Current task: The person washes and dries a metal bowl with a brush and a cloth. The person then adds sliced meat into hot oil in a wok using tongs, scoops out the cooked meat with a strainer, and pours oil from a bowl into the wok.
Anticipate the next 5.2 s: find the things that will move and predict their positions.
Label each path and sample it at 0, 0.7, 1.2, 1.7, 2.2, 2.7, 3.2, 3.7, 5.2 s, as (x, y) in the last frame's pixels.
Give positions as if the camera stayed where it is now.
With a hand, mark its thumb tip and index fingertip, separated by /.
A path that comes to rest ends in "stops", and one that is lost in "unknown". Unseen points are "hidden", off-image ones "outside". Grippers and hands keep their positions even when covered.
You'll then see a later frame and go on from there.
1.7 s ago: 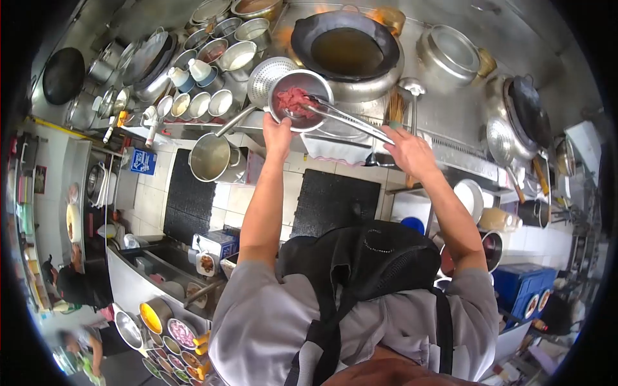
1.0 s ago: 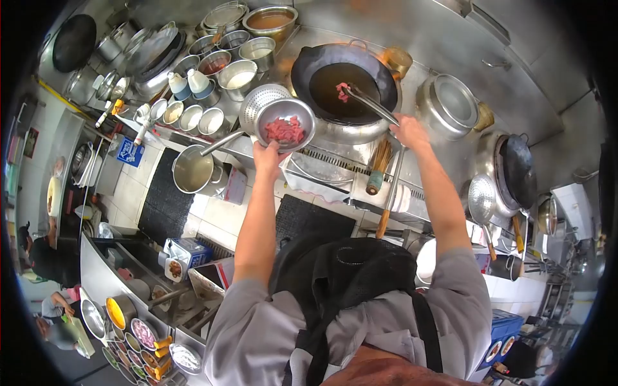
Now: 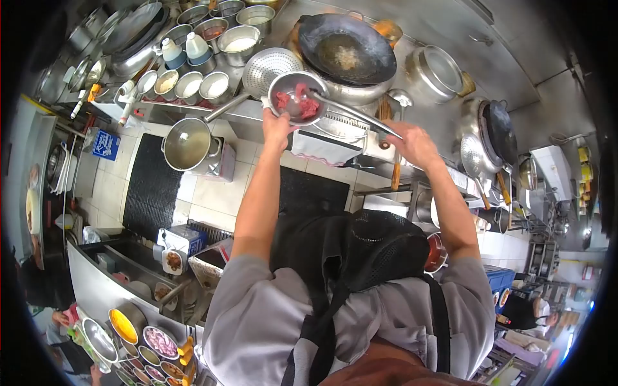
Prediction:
small steel mixing bowl: (297, 98) (317, 74) (316, 62) (327, 65) (320, 73) (289, 92) (277, 107) (278, 94) (287, 73)
long metal tongs: (355, 114) (383, 48) (392, 40) (378, 84) (398, 71) (405, 83) (368, 111) (395, 61) (385, 62)
sliced meat: (297, 102) (312, 79) (311, 66) (320, 73) (303, 79) (276, 92) (265, 103) (270, 90) hidden
left hand: (289, 113)/(283, 106) (310, 92)/(300, 85) (307, 79)/(298, 74) (315, 82)/(306, 74) (313, 86)/(301, 82) (282, 109)/(275, 103) (271, 123)/(264, 117) (275, 109)/(266, 102) (282, 92)/(274, 89)
right hand: (390, 140)/(387, 123) (404, 68)/(400, 58) (411, 66)/(416, 53) (411, 104)/(406, 90) (417, 90)/(417, 82) (425, 106)/(426, 90) (395, 125)/(390, 115) (415, 85)/(414, 74) (409, 90)/(410, 73)

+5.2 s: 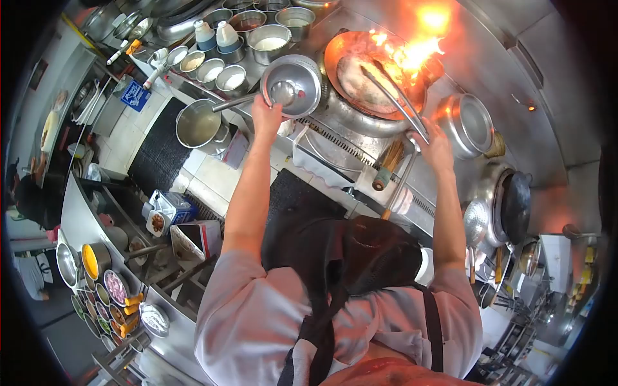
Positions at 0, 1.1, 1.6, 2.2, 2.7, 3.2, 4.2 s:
small steel mixing bowl: (292, 87) (211, 185) (212, 336) (183, 363) (183, 363) hidden hidden
long metal tongs: (399, 99) (413, 136) (349, 91) (274, 198) (234, 151) hidden hidden
left hand: (280, 105)/(274, 100) (219, 210)/(212, 202) (226, 345)/(225, 348) (240, 262)/(239, 264) (189, 267)/(191, 268) (184, 247)/(185, 248) (242, 128)/(234, 119)
right hand: (416, 137)/(424, 118) (415, 171)/(424, 159) (358, 136)/(368, 119) (303, 212)/(297, 200) (234, 158)/(240, 151) (222, 150)/(225, 152) (350, 217)/(354, 213)

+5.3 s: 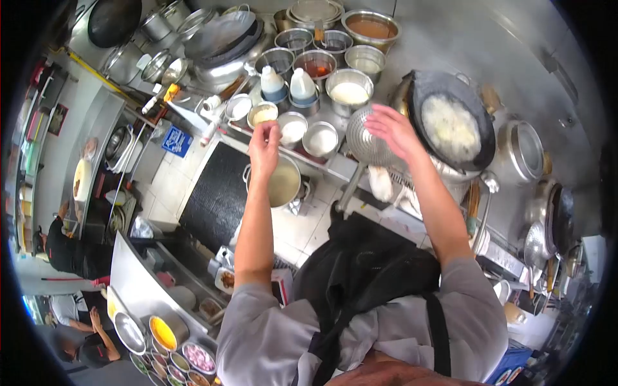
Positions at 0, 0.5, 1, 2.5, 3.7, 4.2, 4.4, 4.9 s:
wire spider strainer with wooden handle: (316, 14) (316, 14) (320, 7) (464, 112) (471, 115) (471, 118) (476, 128) (490, 133)
fine mesh skimmer with metal handle: (315, 11) (315, 11) outside (482, 125) (500, 117) (489, 143) (487, 125) (503, 90)
left hand: (277, 128)/(276, 126) (303, 30)/(304, 34) (322, 20)/(323, 23) (442, 160)/(439, 152) (448, 174)/(446, 161) (457, 180)/(452, 171) (476, 180)/(474, 180) (486, 183)/(485, 183)
right hand: (378, 115)/(372, 108) (322, 26)/(321, 29) (357, 26)/(351, 23) (497, 199)/(492, 192) (519, 184)/(515, 178) (507, 204)/(501, 198) (508, 200)/(502, 192) (528, 196)/(527, 184)

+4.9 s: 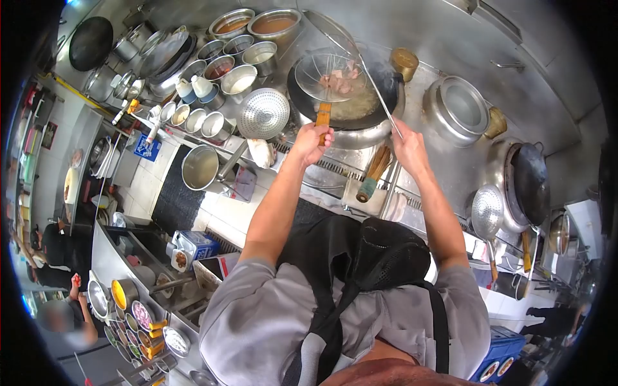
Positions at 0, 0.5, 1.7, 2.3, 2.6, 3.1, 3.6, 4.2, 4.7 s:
sliced meat: (339, 81) (335, 67) (315, 43) (323, 79) (337, 74) (343, 69) (322, 51) (328, 76) (361, 76)
wire spider strainer with wooden handle: (326, 77) (325, 64) (306, 39) (314, 76) (328, 71) (336, 63) (316, 46) (324, 71) (354, 69)
fine mesh skimmer with metal handle: (331, 32) (389, 36) (330, 94) (342, 40) (341, 33) (384, 36) (360, 75) (344, 45) (367, 46)
left hand: (328, 127)/(330, 128) (318, 121)/(317, 120) (292, 104)/(292, 103) (313, 126)/(313, 127) (321, 124)/(321, 125) (324, 121)/(322, 121) (304, 112)/(302, 112) (317, 124)/(316, 123) (340, 121)/(340, 122)
right hand: (396, 132)/(392, 118) (419, 136)/(418, 126) (369, 145)/(362, 140) (395, 128)/(392, 119) (401, 125)/(399, 112) (415, 127)/(413, 118) (391, 133)/(387, 128) (394, 134)/(393, 125) (412, 143)/(410, 129)

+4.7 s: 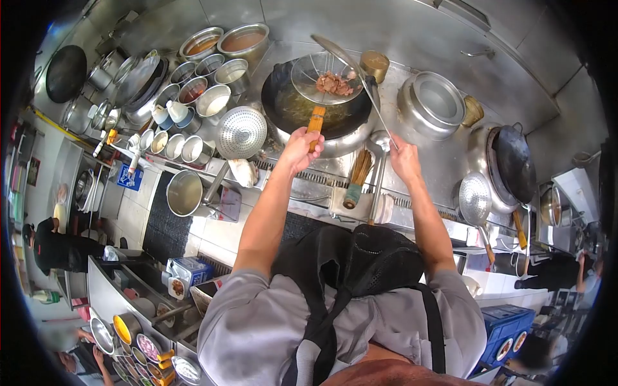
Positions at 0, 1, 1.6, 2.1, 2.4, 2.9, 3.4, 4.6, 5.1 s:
sliced meat: (334, 85) (340, 84) (330, 78) (339, 70) (357, 82) (375, 95) (413, 186) outside outside
wire spider strainer with wooden handle: (326, 79) (331, 81) (322, 75) (329, 71) (342, 76) (362, 88) (406, 186) outside outside
fine mesh skimmer with metal handle: (337, 54) (341, 50) (400, 38) (419, 151) (418, 155) (424, 150) stops
left hand: (318, 133)/(318, 133) (327, 138)/(325, 138) (320, 134)/(319, 133) (319, 131)/(318, 131) (326, 135)/(324, 135) (325, 165)/(328, 165) (298, 246)/(302, 243) (364, 368)/(365, 363) (364, 373)/(365, 368)
right hand: (392, 145)/(389, 131) (402, 142)/(399, 130) (414, 148)/(412, 138) (414, 226)/(423, 216) (401, 215)/(409, 214) (322, 140)/(322, 144) (365, 223)/(358, 224) outside outside

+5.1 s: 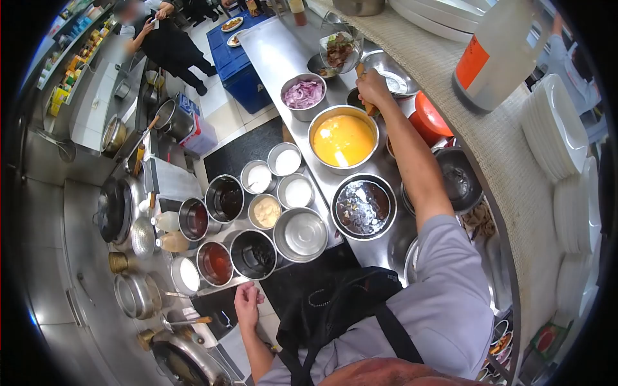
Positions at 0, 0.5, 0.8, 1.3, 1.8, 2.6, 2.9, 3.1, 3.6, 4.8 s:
sliced meat: (338, 50) (325, 67) (325, 67) hidden hidden hidden hidden hidden hidden hidden
wire spider strainer with wooden handle: (338, 44) (319, 38) (312, 41) (188, 141) (116, 248) (141, 341) (145, 342) (146, 336) (144, 307) (157, 300)
fine mesh skimmer with metal handle: (158, 283) (158, 283) (158, 283) (158, 283) (158, 283) (158, 283) (162, 282) (162, 282) (161, 288) (158, 301)
left hand: (253, 288)/(253, 285) (254, 293)/(254, 290) (255, 295)/(255, 292) (256, 284)/(255, 278) (189, 316)/(193, 304) (184, 367)/(185, 364) (180, 361)/(183, 359) (177, 353)/(180, 351) (170, 336)/(162, 337) outside
right hand: (359, 81)/(362, 85) (356, 91)/(359, 83) (355, 89)/(355, 84) (307, 88)/(309, 87) (164, 293)/(167, 289) (175, 304)/(170, 296) (176, 300)/(168, 293) (175, 297)/(169, 290) (192, 300)/(180, 291) (178, 355)/(177, 352)

